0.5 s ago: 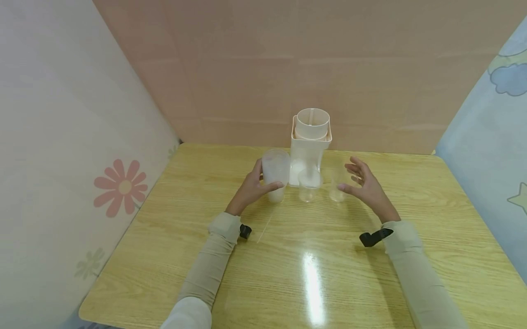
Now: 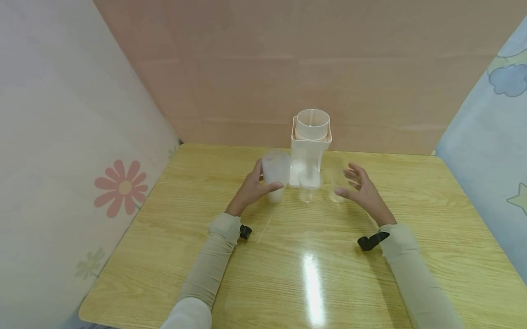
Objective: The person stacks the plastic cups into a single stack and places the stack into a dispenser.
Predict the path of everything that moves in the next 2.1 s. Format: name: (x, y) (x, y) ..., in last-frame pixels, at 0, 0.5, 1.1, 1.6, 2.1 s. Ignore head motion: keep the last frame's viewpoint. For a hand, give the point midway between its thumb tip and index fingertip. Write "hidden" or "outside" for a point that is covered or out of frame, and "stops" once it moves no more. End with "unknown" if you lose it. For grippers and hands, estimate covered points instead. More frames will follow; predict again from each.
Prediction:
clear plastic cup: (340, 186) (340, 186) (344, 183) (349, 175) (342, 162)
right hand: (350, 177) (346, 179) (350, 174) (353, 166) (346, 157)

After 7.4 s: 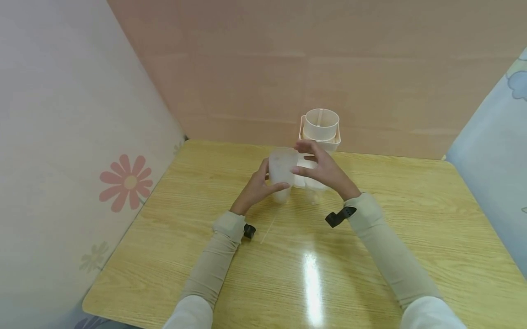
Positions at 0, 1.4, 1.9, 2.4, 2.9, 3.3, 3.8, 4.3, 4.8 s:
right hand: (299, 155) (325, 164) (336, 168) (341, 173) (340, 179) (335, 181) (322, 183) (310, 182) (318, 174)

